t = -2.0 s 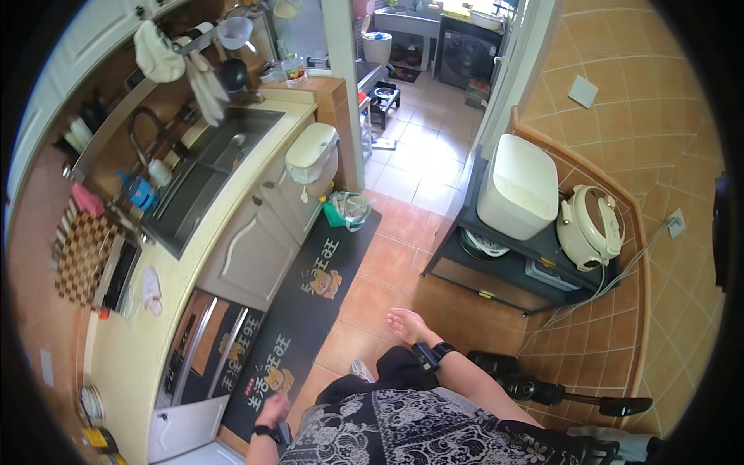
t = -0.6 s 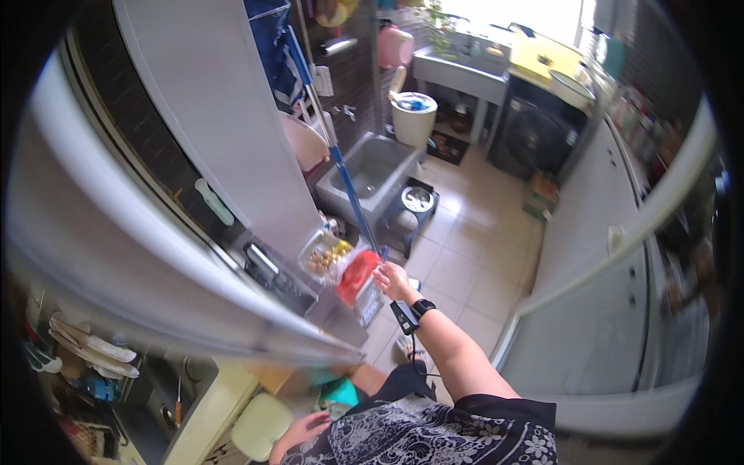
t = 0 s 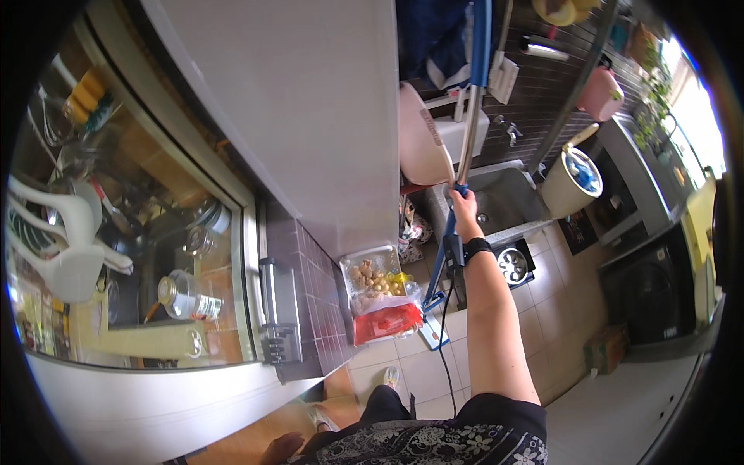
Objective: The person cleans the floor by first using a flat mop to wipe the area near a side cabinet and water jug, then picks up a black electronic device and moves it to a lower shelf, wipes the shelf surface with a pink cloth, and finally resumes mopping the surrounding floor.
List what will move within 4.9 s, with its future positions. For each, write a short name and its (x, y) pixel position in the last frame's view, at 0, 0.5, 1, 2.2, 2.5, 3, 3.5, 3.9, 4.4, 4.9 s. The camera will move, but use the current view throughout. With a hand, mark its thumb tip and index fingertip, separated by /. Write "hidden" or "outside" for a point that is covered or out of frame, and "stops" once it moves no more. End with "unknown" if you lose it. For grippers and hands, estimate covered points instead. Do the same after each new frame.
flat mop with blue and silver handle: (460, 189) (500, 272) outside (117, 425) (102, 366) (85, 352) (80, 373) (84, 399) (118, 460) hidden
left hand: (298, 440)/(297, 433) (316, 450)/(315, 442) (292, 451)/(293, 441) outside/(227, 463) outside outside/(168, 463) outside outside outside unknown
right hand: (451, 189)/(457, 190) (492, 255)/(494, 261) (458, 389)/(458, 406) (104, 456)/(112, 454) (87, 431)/(94, 432) (74, 409)/(79, 412) unknown

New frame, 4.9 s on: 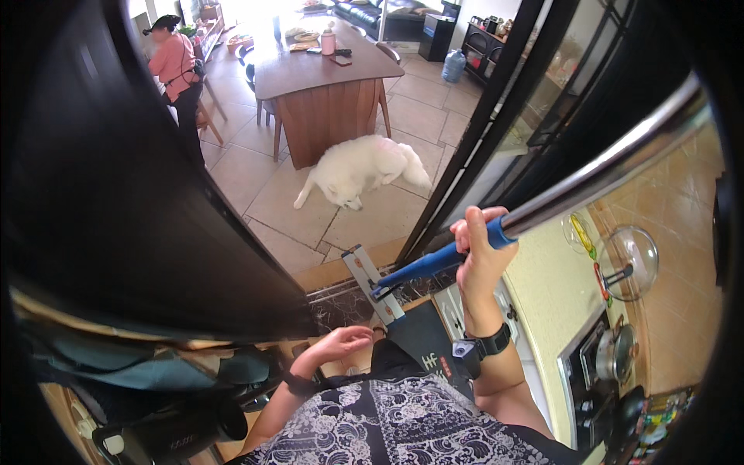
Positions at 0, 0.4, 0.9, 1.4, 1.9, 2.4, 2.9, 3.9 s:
flat mop with blue and silver handle: (498, 232) (422, 123) (422, 82) (457, 53) (508, 80) (530, 86) (513, 64) (449, 16)
left hand: (368, 342)/(372, 336) (375, 230)/(378, 228) (370, 145)/(374, 148) (347, 125)/(351, 130) (421, 96)/(423, 102) (474, 63)/(476, 69) (488, 41)/(489, 45) outside/(455, 4)
right hand: (469, 209)/(478, 221) (398, 112)/(407, 124) (411, 74)/(414, 80) (453, 45)/(453, 54) (507, 75)/(504, 80) (530, 84)/(527, 86) (508, 62)/(509, 63) (445, 30)/(443, 31)

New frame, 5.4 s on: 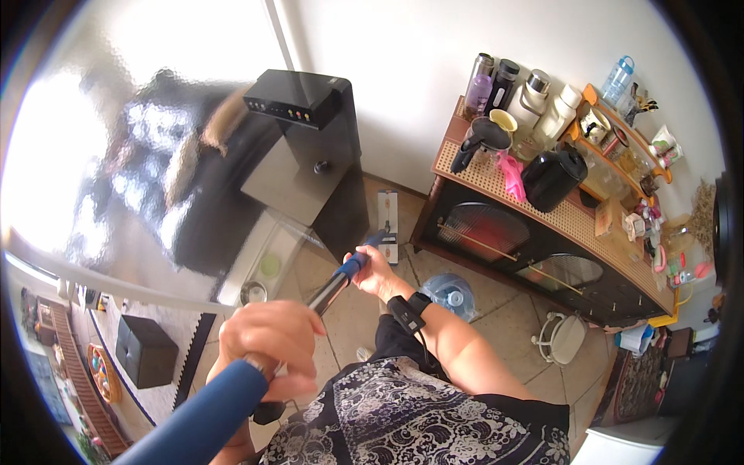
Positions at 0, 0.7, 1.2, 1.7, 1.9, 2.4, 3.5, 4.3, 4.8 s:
flat mop with blue and silver handle: (349, 269) (400, 114) (396, 94) (383, 90) (381, 90) (404, 94) (384, 91) (389, 90) (390, 91)
left hand: (321, 391)/(307, 370) (401, 60)/(399, 55) outside/(370, 5) outside/(350, 6) outside/(357, 9) (375, 4)/(363, 10) (368, 2)/(353, 16) outside (374, 5)/(360, 3)
right hand: (359, 246)/(359, 252) (386, 143)/(379, 144) (376, 133)/(368, 135) (363, 128)/(359, 130) (363, 129)/(362, 132) (386, 134)/(384, 140) (365, 129)/(361, 134) stops

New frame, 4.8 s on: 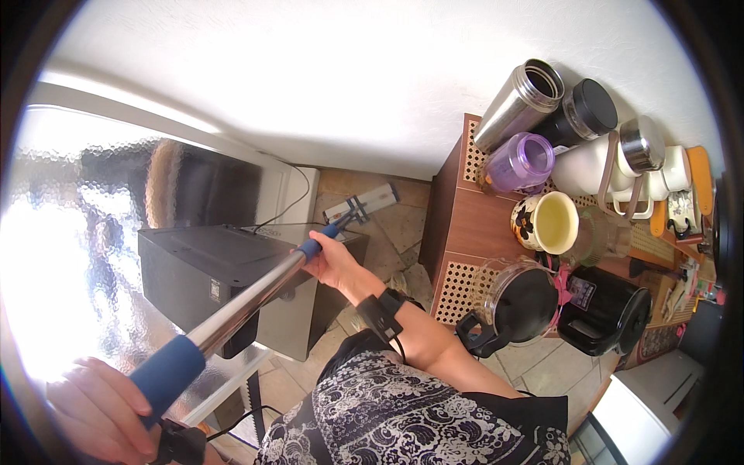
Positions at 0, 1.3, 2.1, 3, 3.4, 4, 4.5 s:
flat mop with blue and silver handle: (309, 249) (302, 264) (316, 272) (333, 308) (315, 382) (298, 396) (301, 358)
right hand: (313, 232)/(308, 241) (315, 251)/(310, 258) (324, 249)/(316, 258) (347, 275)/(343, 280) (340, 321)/(337, 322) (328, 324)/(325, 326) (333, 298)/(333, 299)

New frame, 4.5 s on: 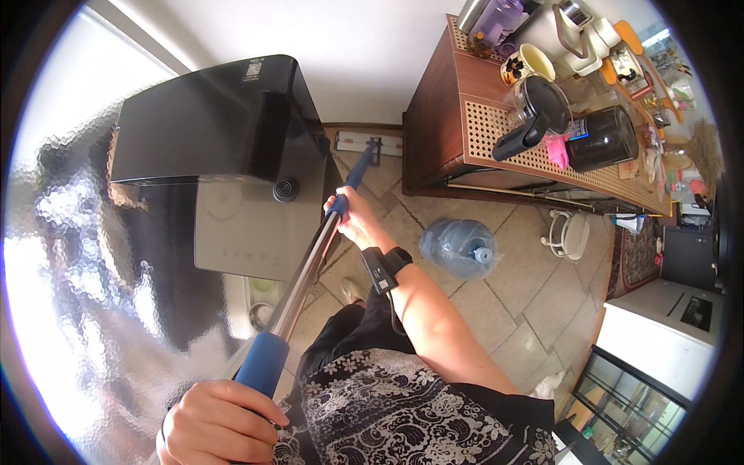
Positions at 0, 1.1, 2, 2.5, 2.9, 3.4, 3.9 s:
flat mop with blue and silver handle: (338, 207) (336, 235) (342, 286) (349, 351) (394, 331) (369, 435) outside
right hand: (339, 189)/(338, 195) (335, 202)/(337, 210) (344, 237)/(344, 242) (337, 290)/(335, 295) (362, 275)/(363, 279) (350, 374)/(349, 377) (325, 413)/(326, 418)

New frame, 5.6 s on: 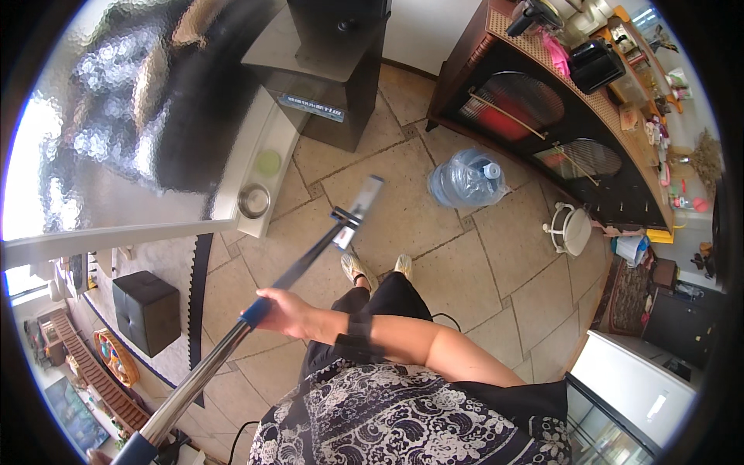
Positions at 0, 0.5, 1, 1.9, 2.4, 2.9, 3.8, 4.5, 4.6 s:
flat mop with blue and silver handle: (256, 312) (278, 302) (461, 345) (419, 353) (484, 352) (542, 316) (574, 283) (478, 352) (434, 358)
right hand: (259, 290)/(258, 302) (280, 281)/(277, 289) (414, 314)/(409, 320) (385, 307)/(379, 311) (455, 318)/(450, 322) (497, 274)/(493, 275) (525, 253)/(522, 255) (445, 309)/(442, 312) (409, 308)/(406, 312)

